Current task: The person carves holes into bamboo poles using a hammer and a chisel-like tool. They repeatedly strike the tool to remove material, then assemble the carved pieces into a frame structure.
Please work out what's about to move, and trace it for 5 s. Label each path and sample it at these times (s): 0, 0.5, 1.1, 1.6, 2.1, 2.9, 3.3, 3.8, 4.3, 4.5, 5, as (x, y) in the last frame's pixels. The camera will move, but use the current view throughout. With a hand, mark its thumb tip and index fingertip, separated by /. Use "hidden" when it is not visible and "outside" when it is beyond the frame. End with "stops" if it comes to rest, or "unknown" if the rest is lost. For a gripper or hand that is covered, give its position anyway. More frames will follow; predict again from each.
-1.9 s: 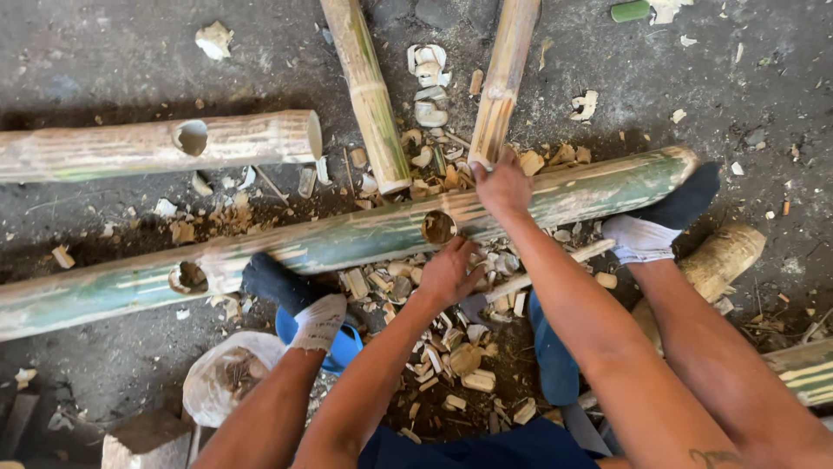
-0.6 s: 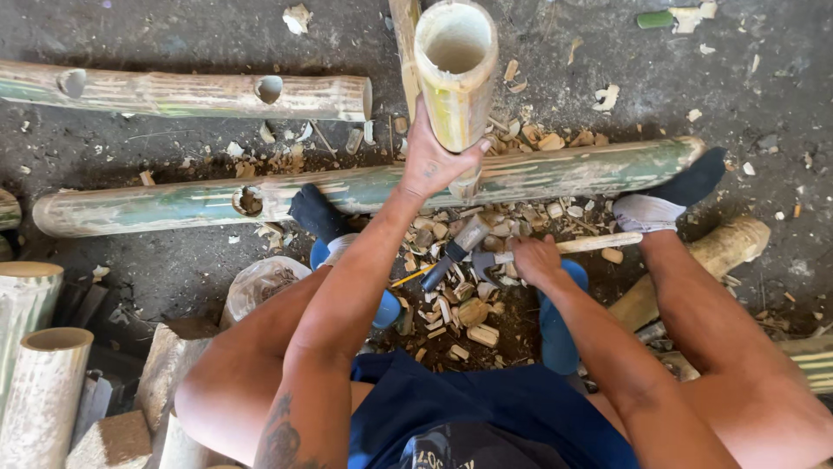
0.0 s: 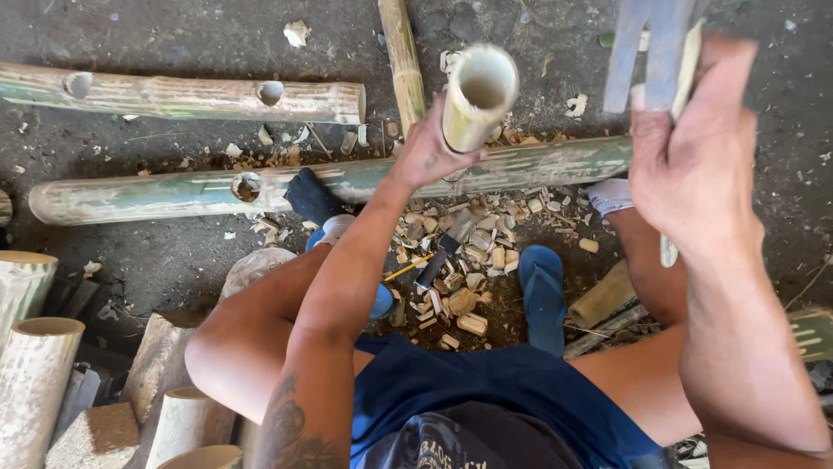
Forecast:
short yellowish bamboo tube: (469, 120) (457, 102) (459, 119) (455, 131) (472, 162) (458, 164) (494, 146) (463, 146) (559, 108) (484, 67) (482, 53)
claw hammer with wooden handle: (677, 91) (636, 27) (712, 35) (537, 193) (533, 248) stops
left hand: (485, 160)/(457, 86) (478, 143)/(458, 83) (473, 154)/(456, 96) (490, 154)/(452, 81) (497, 216)/(452, 107) (521, 224)/(514, 147) (526, 213)/(510, 138) (508, 220)/(497, 145) (553, 108)/(538, 48) (480, 85)/(465, 73) (472, 135)/(462, 131)
right hand: (656, 103)/(682, 88) (579, 89)/(609, 42) (652, 19)/(656, 10) (518, 184)/(520, 177) (539, 157)/(503, 149) (544, 146)/(508, 165) (556, 147)/(520, 159) (532, 165)/(503, 181) (728, 116)/(646, 86) (639, 102)/(569, 125) (484, 139)/(504, 127)

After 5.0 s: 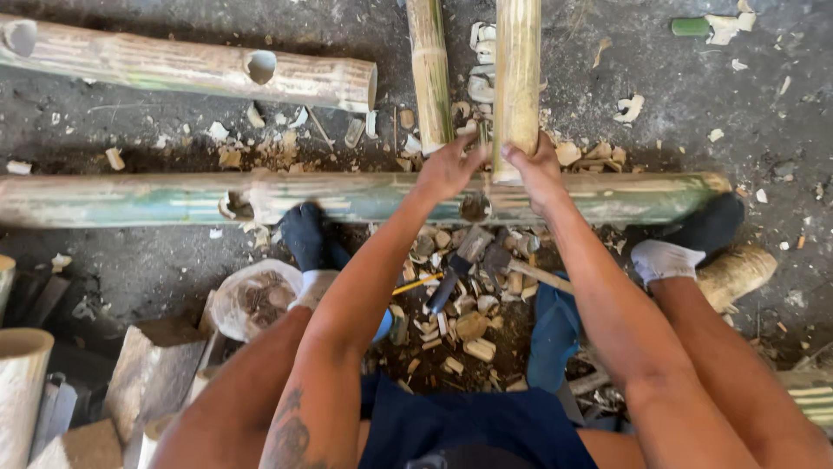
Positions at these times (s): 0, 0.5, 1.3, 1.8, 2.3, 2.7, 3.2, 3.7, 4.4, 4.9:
long green bamboo pole with two holes: (364, 197) (376, 185) (362, 179) stops
short yellowish bamboo tube: (518, 65) (522, 42) (510, 50) stops
claw hammer with wooden handle: (540, 275) (540, 275) (543, 247) (558, 195) (568, 165) (538, 150) (514, 185) (512, 185) (528, 197) (564, 205)
chisel with wooden handle: (458, 266) (458, 266) (447, 189) (451, 152) (463, 154) (464, 167) (473, 181) (469, 185) (453, 162) (445, 137)
left hand: (486, 147)/(471, 132) (466, 203)/(463, 171) (465, 190)/(442, 159) (478, 143)/(457, 127) (490, 150)/(483, 142) (498, 167)/(493, 151) (505, 178)/(500, 163) (497, 187)/(492, 169) (474, 167)/(469, 156) (472, 128)/(453, 117)
right hand: (500, 153)/(524, 134) (516, 128)/(537, 110) (532, 245)/(530, 236) (544, 204)/(549, 204) (548, 176)/(560, 168) (527, 172)/(547, 159) (522, 198)/(536, 192) (518, 196)/(538, 180) (527, 220)/(541, 214) (549, 209)/(561, 211)

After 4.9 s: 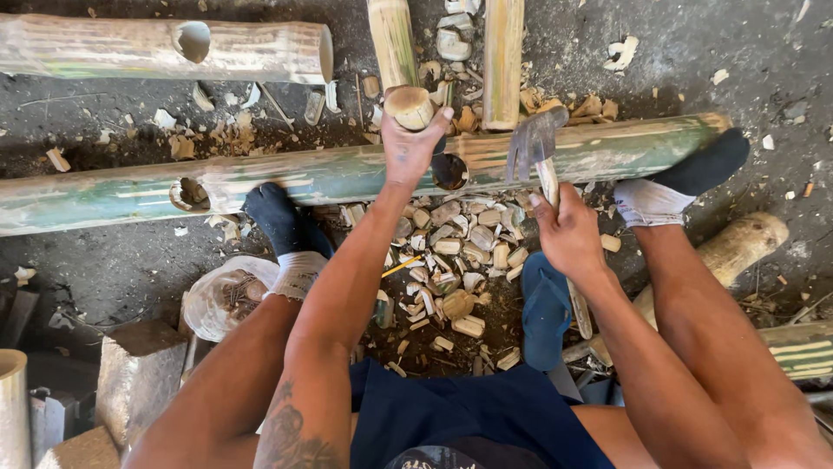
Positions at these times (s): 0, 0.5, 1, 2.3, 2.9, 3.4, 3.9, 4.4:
claw hammer with wooden handle: (551, 193) (490, 131) (474, 150) (547, 161) (514, 130) (485, 146) (498, 186) (547, 202)
chisel with wooden handle: (416, 121) (431, 131) (428, 151) (409, 128) (410, 135) (426, 149) (442, 163) (457, 176)
left hand: (446, 109)/(424, 96) (466, 119)/(445, 94) (469, 129)/(447, 97) (443, 130)/(430, 115) (433, 118)/(418, 111) (460, 126)/(441, 111) (471, 167)/(462, 152) (481, 182)/(473, 165)
right hand: (535, 198)/(547, 199) (495, 148)/(514, 128) (489, 167)/(502, 142) (532, 173)/(546, 164) (501, 150)/(522, 142) (479, 159)/(493, 144) (505, 197)/(521, 180) (528, 209)/(544, 192)

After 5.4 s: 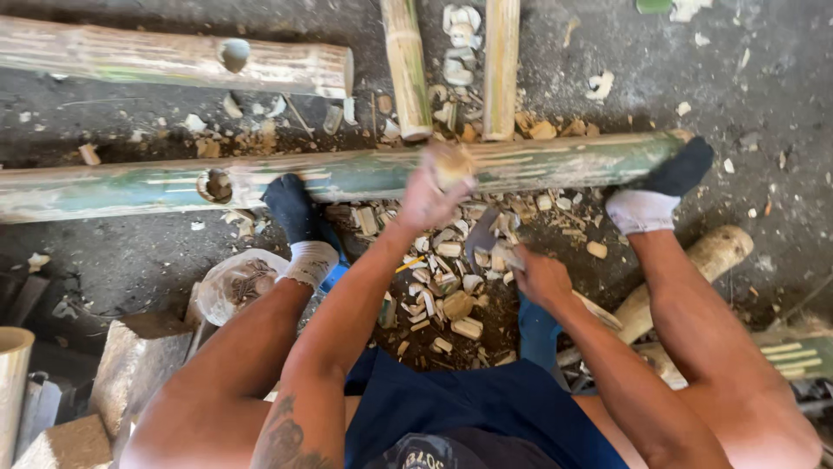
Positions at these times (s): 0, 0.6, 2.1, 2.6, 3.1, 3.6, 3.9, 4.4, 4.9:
long green bamboo pole with two holes: (349, 176) (349, 176) (330, 156) (300, 117) (301, 115) (350, 154) (347, 160) (340, 167) (322, 162)
claw hammer with wooden handle: (531, 270) (508, 303) stops
chisel with wooden handle: (449, 172) (410, 241) (428, 300) stops
left hand: (471, 179)/(454, 147) (426, 223)/(414, 215) (294, 215)/(259, 124) (349, 187)/(294, 109) (363, 188)/(311, 114) (261, 214)/(286, 137) (253, 193)/(282, 128) (237, 213)/(266, 123) (205, 207)/(255, 123)
right hand: (515, 267)/(516, 251) (459, 182)/(447, 196) (589, 216)/(516, 148) (620, 205)/(564, 133) (599, 192)/(544, 156) (637, 203)/(625, 144) (620, 203)/(610, 183) (650, 196)/(625, 104) (675, 182)/(698, 119)

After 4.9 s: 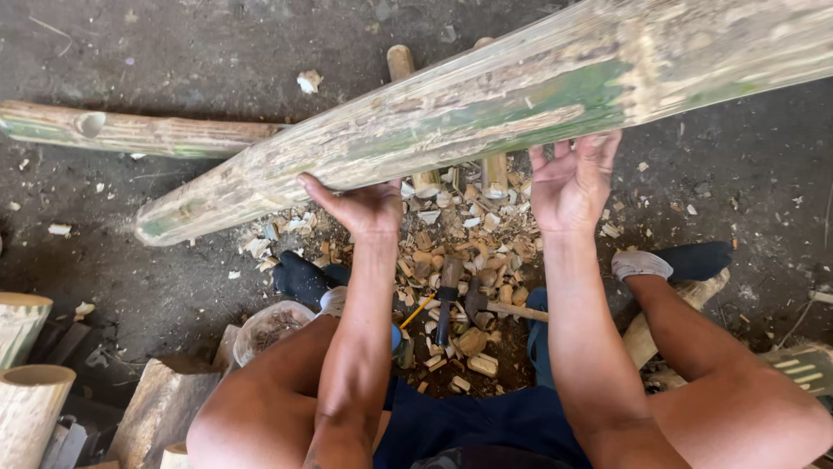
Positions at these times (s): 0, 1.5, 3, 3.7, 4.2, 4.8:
long green bamboo pole with two holes: (384, 133) (348, 149) (316, 233) stops
pale bamboo pole with two holes: (180, 137) (180, 137) (180, 137) (224, 101) (347, 160) (419, 190)
short yellowish bamboo tube: (493, 172) (493, 172) (493, 172) (493, 172) (493, 172) (518, 95)
left hand: (302, 180)/(330, 146) (361, 188)/(339, 164) (415, 209)/(406, 195) (378, 206)/(374, 197) (394, 229)/(390, 186) (451, 233)/(444, 199)
right hand: (598, 138)/(613, 110) (584, 216)/(549, 206) (475, 286)/(471, 253) (396, 195)/(404, 201) (543, 235)/(547, 237) (505, 191)/(532, 182)

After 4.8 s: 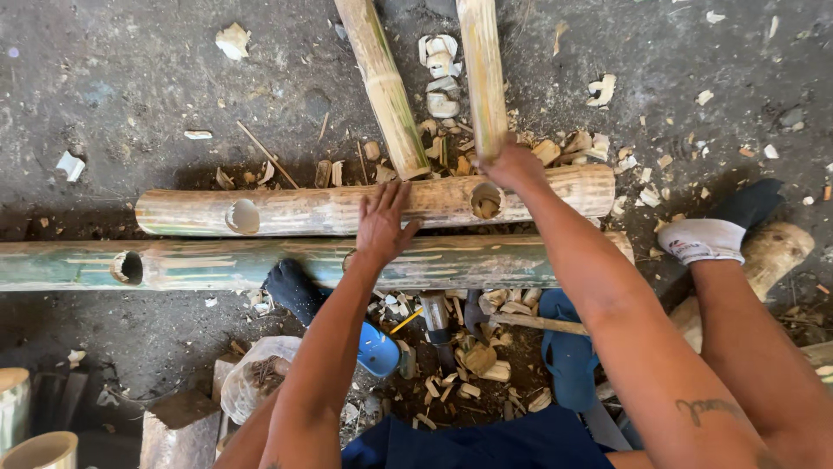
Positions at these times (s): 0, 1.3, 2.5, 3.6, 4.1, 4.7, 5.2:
pale bamboo pole with two holes: (362, 210) (356, 202) (344, 196) stops
short yellowish bamboo tube: (482, 55) (514, 115) (607, 107) (718, 174) (470, 203) (476, 195) (478, 210)
thick wooden club mallet: (748, 274) (748, 274) (748, 274) outside (718, 215) outside (661, 229)
left hand: (419, 221)/(405, 180) (470, 218)/(479, 205) (586, 112)/(562, 91) (705, 155)/(669, 63) (490, 184)/(450, 110) (494, 178)/(466, 84) (505, 195)/(472, 100)
right hand: (478, 161)/(510, 142) (550, 194)/(546, 190) (678, 227)/(666, 178) (815, 318)/outside (693, 315)/(790, 222) (793, 456)/outside (642, 366)/(798, 228)

